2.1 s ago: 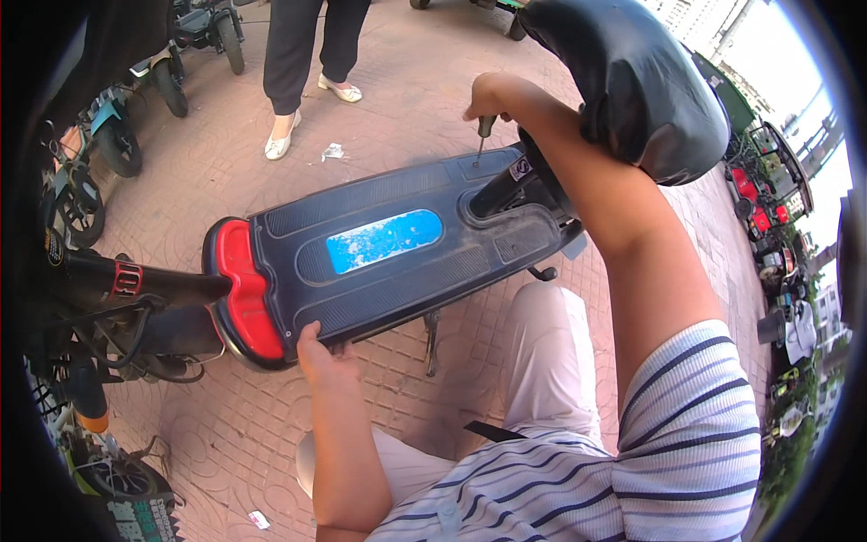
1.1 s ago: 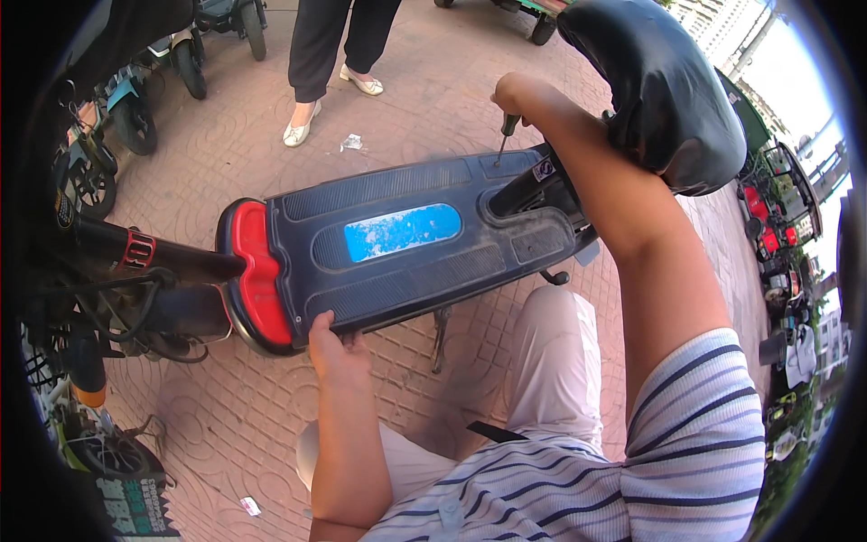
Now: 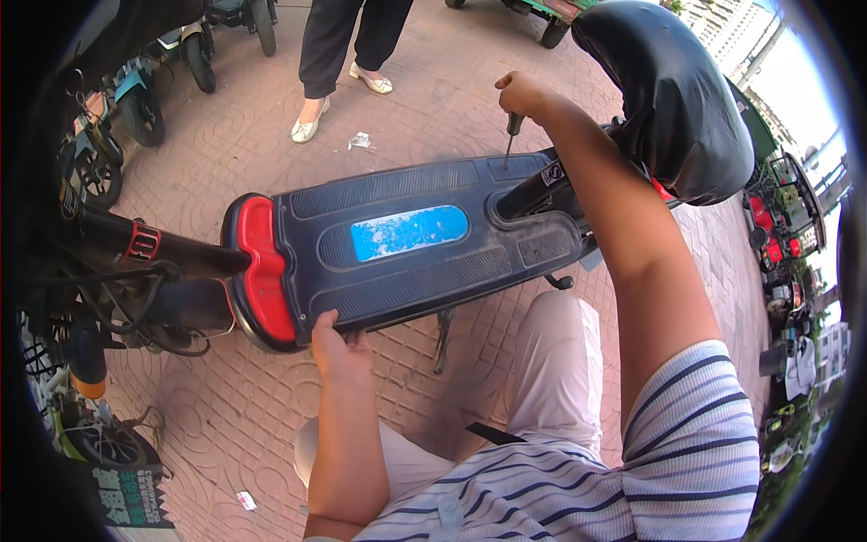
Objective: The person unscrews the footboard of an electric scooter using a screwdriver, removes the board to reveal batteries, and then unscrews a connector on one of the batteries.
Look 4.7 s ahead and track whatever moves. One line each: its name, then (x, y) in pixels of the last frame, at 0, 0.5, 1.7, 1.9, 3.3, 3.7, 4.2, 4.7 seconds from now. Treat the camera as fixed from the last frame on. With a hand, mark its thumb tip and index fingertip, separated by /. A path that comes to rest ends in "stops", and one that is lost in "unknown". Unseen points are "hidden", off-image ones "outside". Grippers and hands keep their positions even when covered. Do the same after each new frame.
green-handled screwdriver: (512, 133) (516, 132) hidden hidden (462, 153) (535, 295) (590, 294) (578, 293)
black scooter footboard with blue sticker: (425, 238) (425, 238) (416, 235) (422, 237) (445, 237) (423, 240) (448, 233) (428, 235)
left hand: (334, 310)/(335, 307) (332, 310)/(332, 307) (338, 303)/(346, 308) (321, 309)/(341, 312) (290, 337)/(293, 316) (285, 337)/(297, 314) (290, 331)/(288, 313) (249, 333)/(247, 311)
right hand: (508, 108)/(501, 93) (507, 115)/(527, 108) (397, 164)/(428, 158) (391, 168)/(427, 166) (372, 143)/(390, 141) (464, 375)/(464, 351) (559, 231)/(565, 221) (548, 237)/(549, 251)

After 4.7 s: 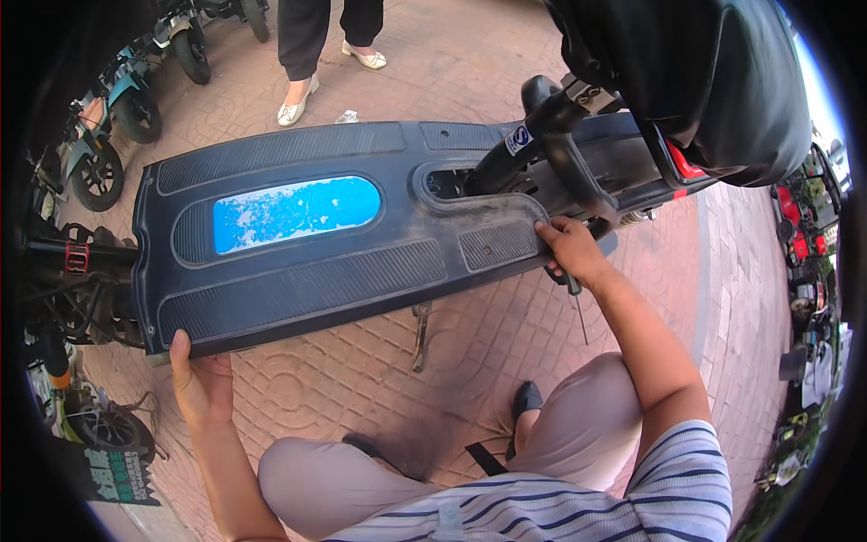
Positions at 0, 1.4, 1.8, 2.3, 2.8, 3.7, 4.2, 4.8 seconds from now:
green-handled screwdriver: (576, 294) (566, 303) (571, 300) (536, 341) (499, 380) hidden hidden hidden
black scooter footboard with blue sticker: (336, 228) (291, 293) (233, 332) (253, 419) (275, 432) (305, 418) (281, 405) (292, 402)
left hand: (178, 332)/(184, 308) (107, 467)/(103, 418) (119, 485)/(107, 429) outside/(174, 522) outside/(197, 514) (239, 482)/(240, 463) (230, 461)/(231, 449) (240, 452)/(245, 451)
right hand: (540, 223)/(541, 240) (505, 257)/(516, 270) (510, 251)/(525, 265) (500, 291)/(512, 296) (495, 410)/(484, 398) (461, 426)/(453, 418) (413, 409)/(413, 399) (415, 409)/(417, 399)

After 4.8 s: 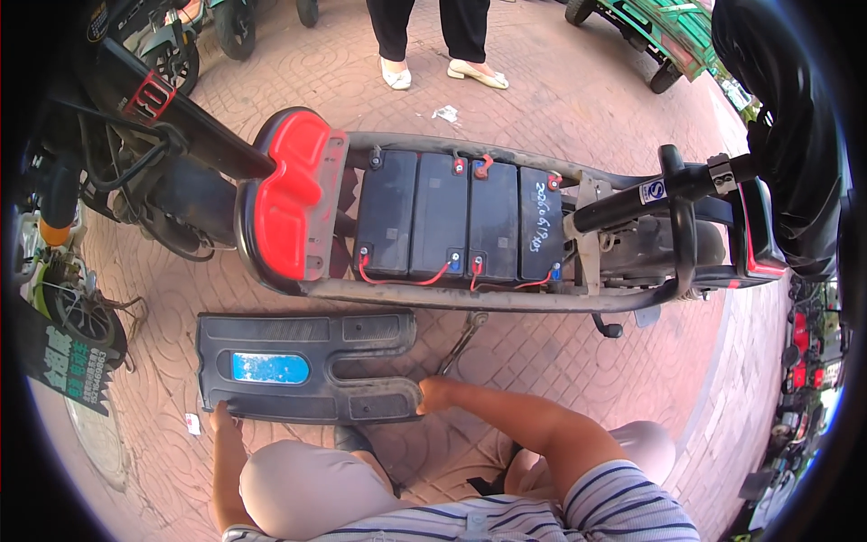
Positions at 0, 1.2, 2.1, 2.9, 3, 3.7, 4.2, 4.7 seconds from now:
green-handled screwdriver: hidden (554, 390) (573, 358) (606, 316) (612, 277) (504, 130) (497, 129) (507, 147)
black scooter footboard with blue sticker: (301, 367) (274, 356) stops
left hand: (216, 395)/(221, 397) (452, 152)/(439, 157) (491, 127)/(495, 126) (465, 136)/(465, 130) (456, 144)/(453, 133) (457, 147)/(451, 133) (459, 148)/(449, 137) (464, 148)/(464, 133)
right hand: (422, 414)/(425, 405) (528, 398)/(533, 382) (538, 355)/(544, 344) (585, 298)/(588, 266) (616, 238)/(612, 211) (543, 74)/(539, 88) (527, 74)/(528, 86) (531, 150)/(546, 136)

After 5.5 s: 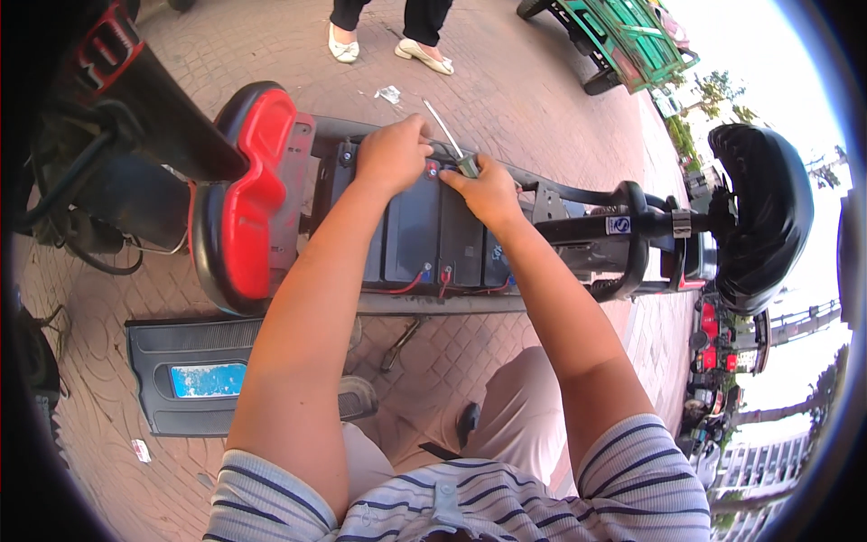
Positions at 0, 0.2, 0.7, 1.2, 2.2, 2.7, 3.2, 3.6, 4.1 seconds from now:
green-handled screwdriver: (459, 153) (474, 156) (447, 147) (451, 152) (480, 158) (502, 181) (520, 192) (516, 182) (517, 174)
left hand: (427, 148)/(423, 135) (432, 154)/(427, 140) (431, 153)/(427, 141) (435, 155)/(429, 141) (430, 154)/(422, 141) (432, 153)/(437, 140) (436, 152)/(443, 141) stops
right hand: (448, 176)/(469, 177) (453, 178)/(468, 177) (445, 172)/(461, 173) (451, 179)/(469, 173) (460, 178)/(474, 185) (507, 199)/(514, 184) (531, 207)/(533, 189) (529, 195)/(530, 183) (516, 169)/(524, 181)

